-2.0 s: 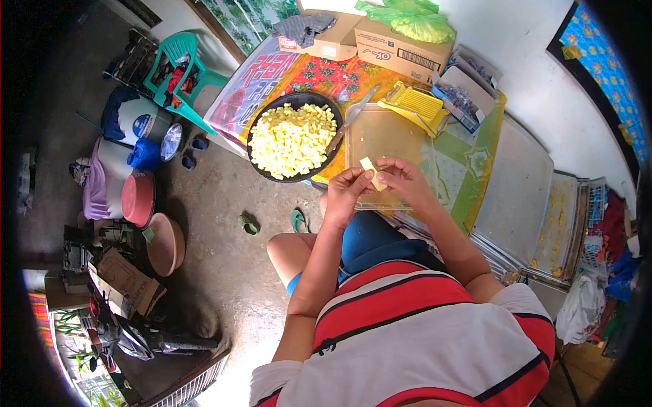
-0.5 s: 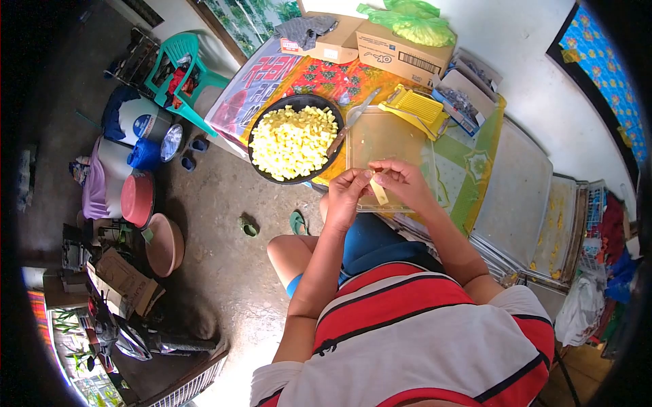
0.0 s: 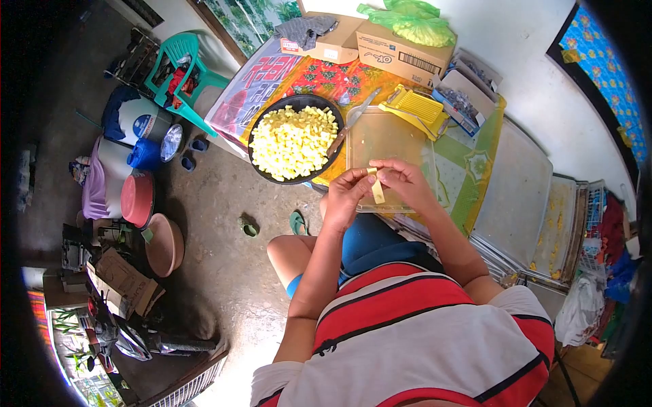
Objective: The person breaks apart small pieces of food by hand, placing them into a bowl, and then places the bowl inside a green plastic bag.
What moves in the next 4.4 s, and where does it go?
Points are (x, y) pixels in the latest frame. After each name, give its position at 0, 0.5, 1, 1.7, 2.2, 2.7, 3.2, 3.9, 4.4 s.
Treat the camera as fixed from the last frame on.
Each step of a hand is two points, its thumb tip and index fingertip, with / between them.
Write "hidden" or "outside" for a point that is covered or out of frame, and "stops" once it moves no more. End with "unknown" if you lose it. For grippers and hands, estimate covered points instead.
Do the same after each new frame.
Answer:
pale yellow cheese strip: (377, 187) (377, 190) (379, 185) (377, 184) (379, 181) (381, 183) (386, 182) (382, 176) (385, 173)
pale yellow cheese strip: hidden hidden hidden hidden hidden (374, 188) (372, 187) (367, 185) (361, 189)
left hand: (370, 177)/(372, 174) (372, 183)/(374, 182) (374, 184)/(375, 177) (374, 190)/(375, 174) (377, 194)/(377, 173) (368, 180)/(376, 178) (365, 172)/(377, 180) (378, 176)/(377, 178) (366, 175)/(371, 176)
right hand: (380, 176)/(372, 165) (381, 187)/(373, 169) (383, 182)/(375, 164) (384, 189)/(373, 162) (385, 185)/(376, 159) (386, 187)/(375, 162) (391, 179)/(378, 163) stops

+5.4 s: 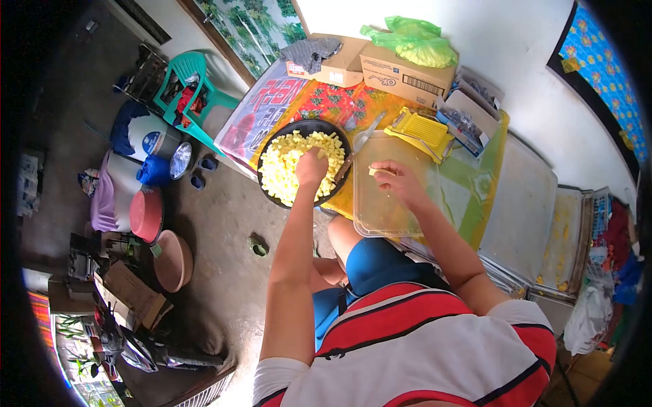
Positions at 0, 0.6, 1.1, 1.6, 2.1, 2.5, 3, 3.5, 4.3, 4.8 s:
pale yellow cheese strip: (380, 171) (351, 156) (346, 155) (333, 145) (325, 150) (330, 152) (319, 155) (328, 154) (321, 157) (322, 157)
left hand: (325, 157)/(320, 151) (350, 157)/(347, 162) (334, 151)/(332, 156) (301, 143)/(299, 147) (318, 150)/(317, 154) (305, 162)/(300, 158) (314, 154)/(314, 158) (303, 161)/(301, 162) (316, 161)/(315, 169) (301, 164)/(299, 171)
right hand: (378, 175)/(374, 167) (356, 162)/(353, 154) (351, 156)/(347, 150) (336, 146)/(334, 141) (329, 150)/(326, 146) (333, 152)/(331, 148) (323, 155)/(322, 150) (331, 153)/(328, 148) (325, 159)/(323, 152) (323, 158)/(321, 153)

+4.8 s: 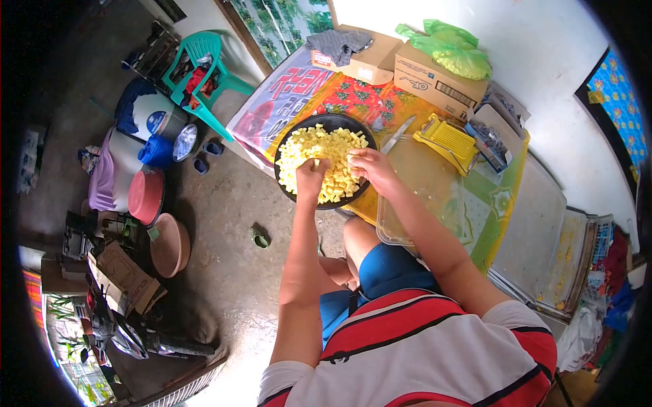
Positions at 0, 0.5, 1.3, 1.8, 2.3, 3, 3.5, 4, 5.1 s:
pale yellow cheese strip: (351, 158) (350, 160) (355, 155) (348, 158) (360, 144) hidden hidden hidden hidden
pale yellow cheese strip: hidden hidden hidden hidden hidden (330, 166) (362, 174) (396, 165) (406, 167)
left hand: (326, 162)/(323, 169) (329, 163)/(326, 162) (340, 166)/(331, 159) (345, 159)/(344, 163) (342, 159)/(336, 158) (326, 145)/(333, 146) (346, 158)/(367, 161) (391, 180)/(383, 167) (398, 183)/(391, 164)
right hand: (353, 159)/(351, 153) (353, 162)/(350, 156) (358, 157)/(356, 150) (353, 159)/(351, 151) (360, 148)/(361, 140) (351, 154)/(348, 147) (360, 167)/(359, 162) (400, 163)/(398, 147) (405, 178)/(406, 152)

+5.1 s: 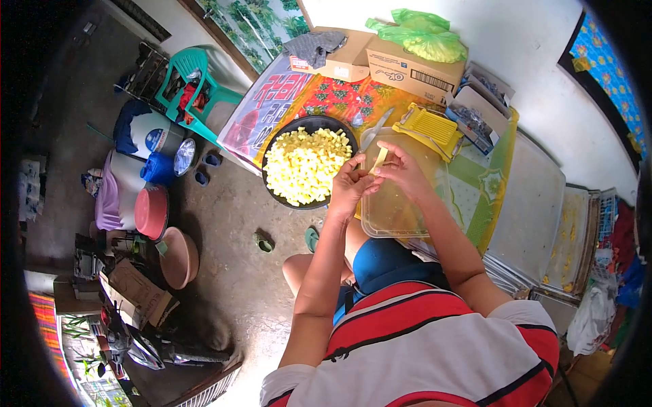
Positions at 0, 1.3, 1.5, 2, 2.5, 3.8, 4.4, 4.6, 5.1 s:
pale yellow cheese strip: (379, 160) (367, 154) (355, 150) (339, 138) (328, 138) (328, 140) (341, 146) (359, 155) (378, 173)
left hand: (372, 176)/(365, 158) (357, 169)/(361, 162) (338, 163)/(340, 157) (298, 139)/(301, 135) (321, 137)/(322, 137) (321, 140)/(319, 132) (338, 146)/(338, 141) (343, 153)/(350, 159) (361, 173)/(369, 180)
right hand: (378, 171)/(379, 145) (363, 163)/(364, 140) (353, 153)/(353, 136) (335, 141)/(340, 128) (332, 138)/(331, 133) (334, 140)/(330, 136) (351, 148)/(346, 138) (361, 162)/(355, 148) (384, 180)/(375, 163)

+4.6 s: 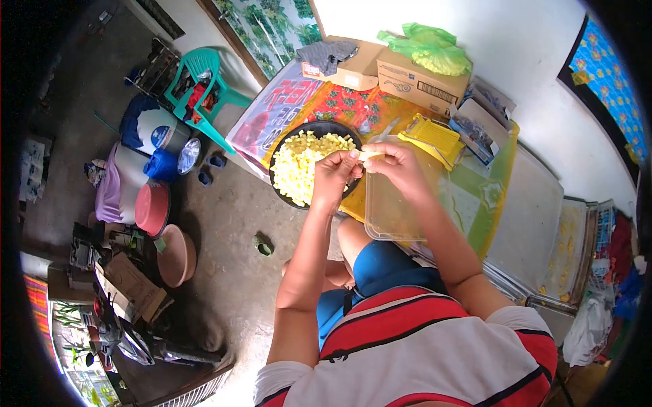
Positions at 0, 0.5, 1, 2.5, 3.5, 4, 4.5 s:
pale yellow cheese strip: (368, 156) (386, 172) (388, 182) (395, 193) (393, 193) (398, 184) (396, 175)
left hand: (353, 153)/(359, 159) (371, 170)/(377, 178) (373, 182)/(378, 189) (381, 199)/(388, 199) (372, 193)/(380, 197) (309, 156)/(302, 152) (321, 149)/(317, 143)
right hand: (370, 162)/(364, 149) (391, 178)/(384, 162) (390, 189)/(384, 173) (393, 202)/(389, 185) (398, 191)/(390, 180) (405, 183)/(398, 175) (401, 178)/(395, 166)

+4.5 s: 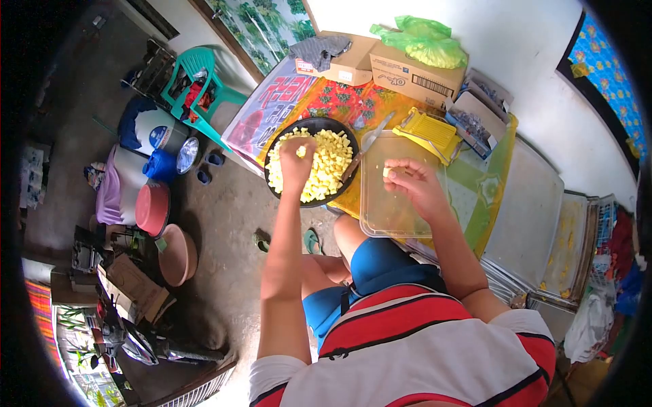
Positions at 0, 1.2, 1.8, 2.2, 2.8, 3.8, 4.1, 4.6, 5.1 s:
pale yellow cheese strip: (387, 172) (380, 190) (378, 193) (379, 196) (379, 197) (373, 212) (372, 212) (369, 214) (366, 216)
left hand: (313, 147)/(309, 141) (366, 198)/(370, 194) (371, 204)/(373, 200) (370, 206)/(373, 205) (369, 207)/(375, 203) (363, 210)/(374, 210) (364, 211)/(375, 210) (363, 213)/(375, 217) (362, 215)/(371, 215)
right hand: (393, 175)/(386, 163) (382, 197)/(379, 182) (381, 202)/(377, 188) (382, 204)/(376, 190) (386, 201)/(377, 187) (379, 220)/(372, 205) (378, 221)/(371, 205) (378, 220)/(370, 206) (374, 224)/(369, 207)

